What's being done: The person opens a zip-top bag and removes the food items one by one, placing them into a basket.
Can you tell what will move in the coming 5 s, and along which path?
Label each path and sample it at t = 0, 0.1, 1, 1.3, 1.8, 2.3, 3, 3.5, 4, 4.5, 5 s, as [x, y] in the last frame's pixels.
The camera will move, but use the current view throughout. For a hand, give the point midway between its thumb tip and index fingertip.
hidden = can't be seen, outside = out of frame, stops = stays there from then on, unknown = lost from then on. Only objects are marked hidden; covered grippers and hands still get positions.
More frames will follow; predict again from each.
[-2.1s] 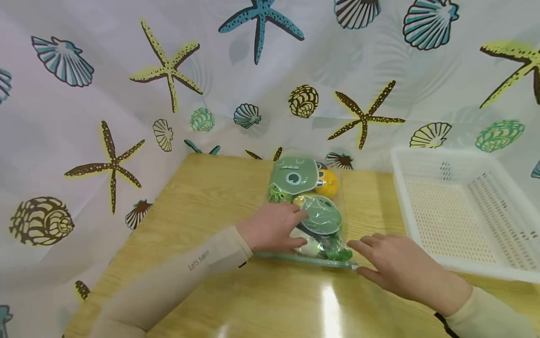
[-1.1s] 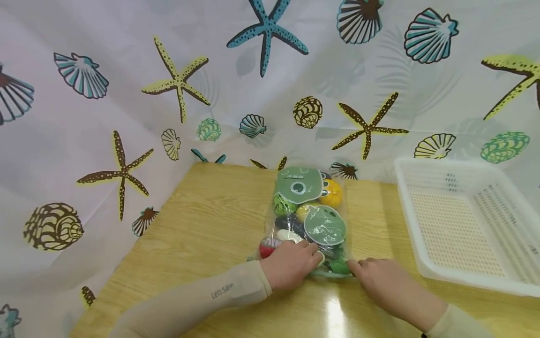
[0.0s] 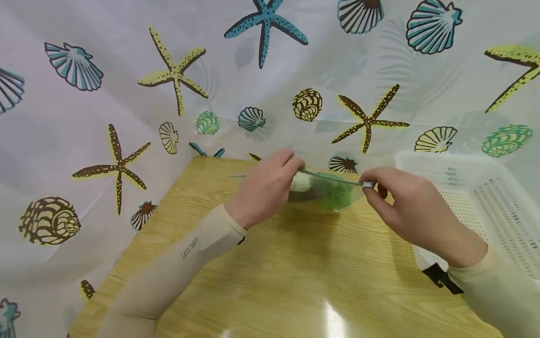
clear zip-top bag: [314, 190] [316, 186] [317, 179] [316, 182] [317, 188] [318, 194] [320, 187] [321, 187] [324, 184] stops
white radish with green leaves: [303, 182] [302, 177] [316, 171] [323, 176] [324, 181] [338, 187] [324, 179] stops
dark purple eggplant: [302, 195] [304, 190] [307, 187] [309, 193] [313, 196] [307, 208] [317, 204] stops
left hand: [296, 170] [296, 163] [313, 130] [312, 137] [341, 138] [360, 151] [300, 153] [275, 153] [265, 148] [276, 163] [301, 191]
right hand: [360, 188] [361, 180] [372, 139] [366, 150] [364, 151] [359, 157] [371, 156] [380, 153] [389, 154] stops

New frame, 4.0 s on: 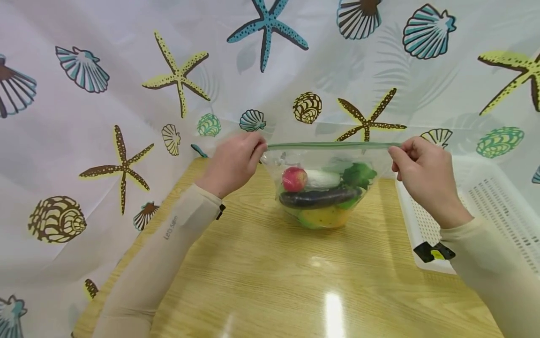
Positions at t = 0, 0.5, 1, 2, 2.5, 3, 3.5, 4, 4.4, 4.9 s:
left hand: [267, 149] [278, 164] [302, 191] [309, 198] stops
right hand: [386, 155] [385, 151] [385, 151] [359, 161] [348, 172] [337, 179] stops

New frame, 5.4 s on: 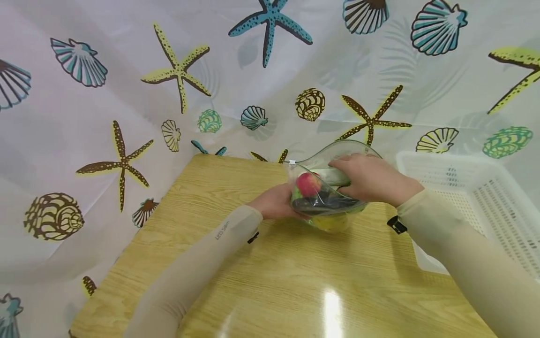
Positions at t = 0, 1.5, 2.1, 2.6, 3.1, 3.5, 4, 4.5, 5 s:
white radish with green leaves: [336, 177] [343, 155] [428, 142] [448, 177] [454, 221] [454, 221] [454, 221] hidden hidden
right hand: [333, 177] [349, 158] [434, 144] [448, 182] [444, 197] [416, 170] [354, 169] [340, 175] [338, 201]

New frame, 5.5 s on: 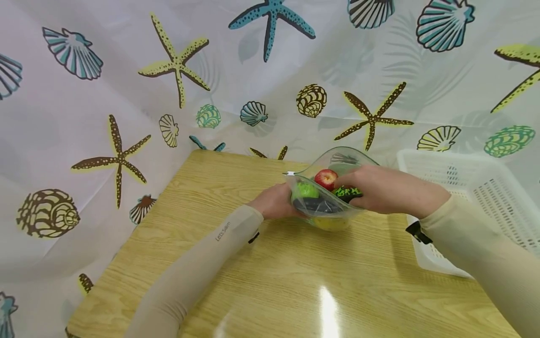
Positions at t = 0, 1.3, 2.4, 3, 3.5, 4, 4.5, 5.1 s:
dark purple eggplant: [326, 205] [331, 195] [330, 191] [329, 179] [387, 159] [419, 183] [442, 200] [436, 230]
right hand: [340, 196] [341, 186] [344, 181] [342, 171] [405, 152] unknown

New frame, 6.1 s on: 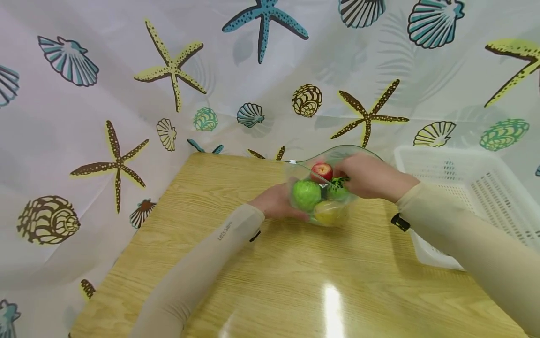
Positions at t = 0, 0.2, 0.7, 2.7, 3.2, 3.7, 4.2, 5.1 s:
green bumpy fruit with dark spots: [338, 188] [338, 187] [337, 189] hidden hidden [475, 213] stops

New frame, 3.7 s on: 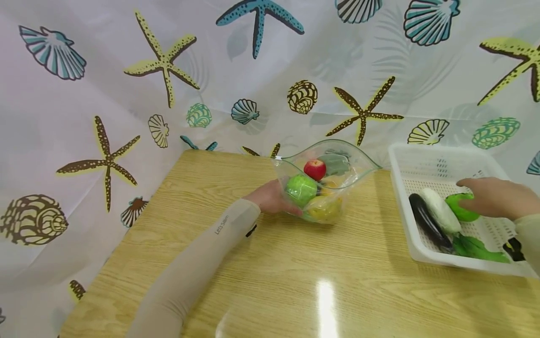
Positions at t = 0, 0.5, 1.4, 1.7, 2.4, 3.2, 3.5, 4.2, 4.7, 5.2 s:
clear zip-top bag: [324, 180] [321, 181] [316, 184] [317, 185] [316, 185] [313, 185] [315, 186] [321, 184] stops
red apple: [315, 170] [315, 170] [315, 172] [315, 173] [316, 174] [319, 177] [342, 174] [431, 197] [433, 232] [429, 240]
right hand: [451, 195] [364, 172] [319, 174] [316, 176] [313, 174] [319, 175] [339, 174] [423, 194] [422, 226] [395, 209]

